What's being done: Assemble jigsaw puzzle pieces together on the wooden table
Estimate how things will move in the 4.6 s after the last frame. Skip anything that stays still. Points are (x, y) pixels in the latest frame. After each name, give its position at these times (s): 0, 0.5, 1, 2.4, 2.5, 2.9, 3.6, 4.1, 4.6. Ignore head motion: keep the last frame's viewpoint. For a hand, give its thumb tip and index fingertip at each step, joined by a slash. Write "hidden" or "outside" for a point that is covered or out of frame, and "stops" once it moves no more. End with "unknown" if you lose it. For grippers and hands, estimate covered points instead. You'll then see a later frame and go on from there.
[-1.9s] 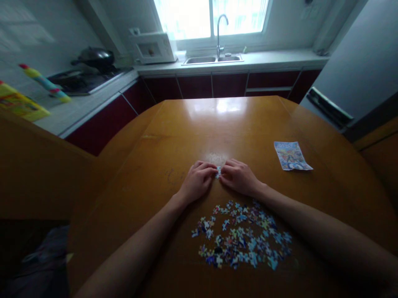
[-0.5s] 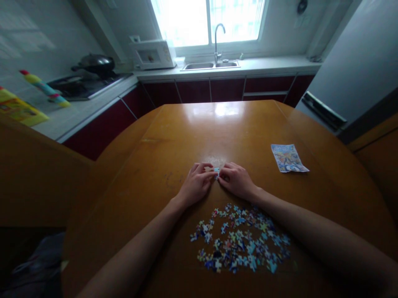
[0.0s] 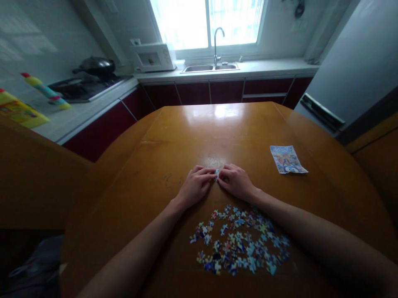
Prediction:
pale blue and yellow puzzle piece: hidden hidden hidden hidden hidden hidden hidden (222, 209) (218, 182)
right hand: (219, 179)/(221, 181) (219, 179)/(217, 177) (219, 179)/(216, 176) (218, 178)/(218, 178) (218, 178)/(218, 178) (224, 176)/(221, 178) (224, 215)/(228, 218) (225, 209)/(224, 212) (221, 182)/(220, 185)

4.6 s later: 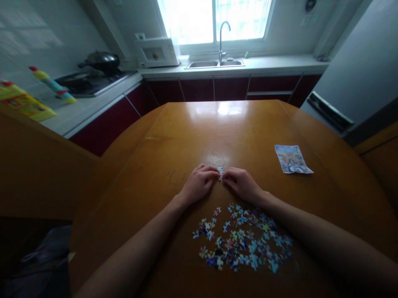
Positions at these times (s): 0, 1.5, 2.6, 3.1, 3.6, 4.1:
right hand: (225, 180)/(223, 183) (227, 176)/(222, 177) (223, 177)/(219, 171) (223, 175)/(220, 170) (228, 171)/(222, 171) (224, 178)/(221, 178)

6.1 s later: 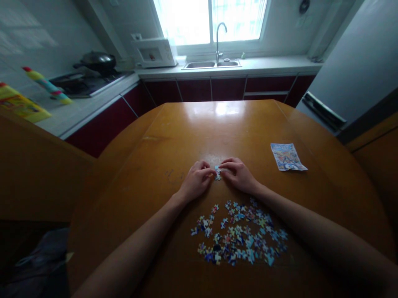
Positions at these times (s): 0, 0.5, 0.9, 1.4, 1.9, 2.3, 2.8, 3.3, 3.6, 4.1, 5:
left hand: (211, 176)/(217, 176) (214, 175)/(216, 176) (211, 171)/(213, 169) (213, 171)/(215, 170) (213, 171)/(215, 170) (214, 174)/(216, 173) (220, 185)/(223, 179) (219, 180)/(220, 175) (217, 178)/(218, 173) (210, 171)/(214, 174) (212, 177)/(217, 183)
right hand: (223, 171)/(219, 169) (230, 166)/(225, 164) (230, 167)/(225, 166) (220, 236)/(224, 238) (218, 235)/(218, 237) (224, 183)/(223, 185) (223, 180)/(222, 173) (224, 180)/(223, 179) (225, 181)/(223, 182) (222, 182)/(219, 187) (224, 182)/(219, 186)

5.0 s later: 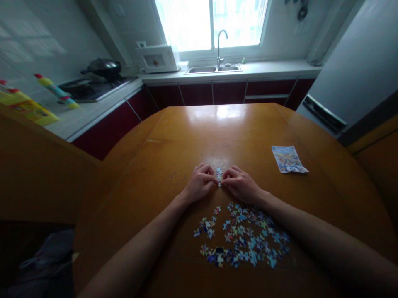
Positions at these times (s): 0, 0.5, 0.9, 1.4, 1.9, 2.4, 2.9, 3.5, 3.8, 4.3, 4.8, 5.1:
right hand: (226, 183)/(221, 188) (226, 184)/(221, 188) (226, 184)/(221, 190) (226, 183)/(220, 186) (226, 183)/(221, 185) (225, 183)/(221, 186) (225, 183)/(220, 187) (230, 178)/(226, 181) (230, 178)/(225, 181) (228, 182)/(221, 185) (224, 189)/(220, 193) (224, 187)/(218, 190)

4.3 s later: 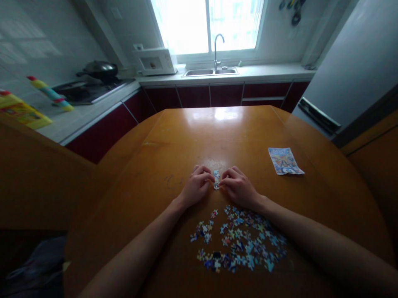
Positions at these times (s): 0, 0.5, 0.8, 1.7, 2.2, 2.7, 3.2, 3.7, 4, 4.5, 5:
multicolored puzzle piece: hidden hidden hidden hidden hidden hidden (223, 191) (222, 182) (220, 183) (220, 182) (216, 186)
left hand: (208, 180)/(215, 184) (208, 179)/(213, 184) (207, 178)/(213, 184) (208, 179)/(213, 186) (209, 180)/(214, 185) (207, 178)/(212, 184) (209, 180)/(215, 186) (219, 186)/(220, 179) (219, 185)/(219, 181) (216, 184)/(220, 181) (209, 183)/(214, 188)
right hand: (225, 185)/(219, 188) (221, 192)/(218, 197) (221, 190)/(216, 194) (231, 177)/(224, 179) (232, 207)/(230, 212) (233, 220)/(236, 227) (226, 192)/(219, 194) (222, 181)/(222, 178) (221, 184)/(221, 181) (223, 185)/(224, 184) (220, 189)/(220, 188)

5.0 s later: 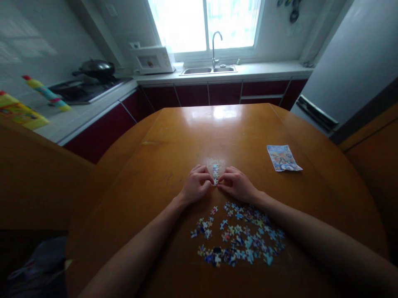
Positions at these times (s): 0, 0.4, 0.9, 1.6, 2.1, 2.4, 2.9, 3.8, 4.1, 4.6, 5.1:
right hand: (220, 186)/(219, 185) (219, 186)/(218, 186) (219, 186)/(219, 185) (221, 185)/(218, 187) (226, 180)/(220, 183) (227, 179)/(220, 181) (222, 187)/(217, 191) (225, 181)/(219, 184) (231, 172)/(224, 173) (235, 166)/(232, 164) (236, 166)/(232, 163)

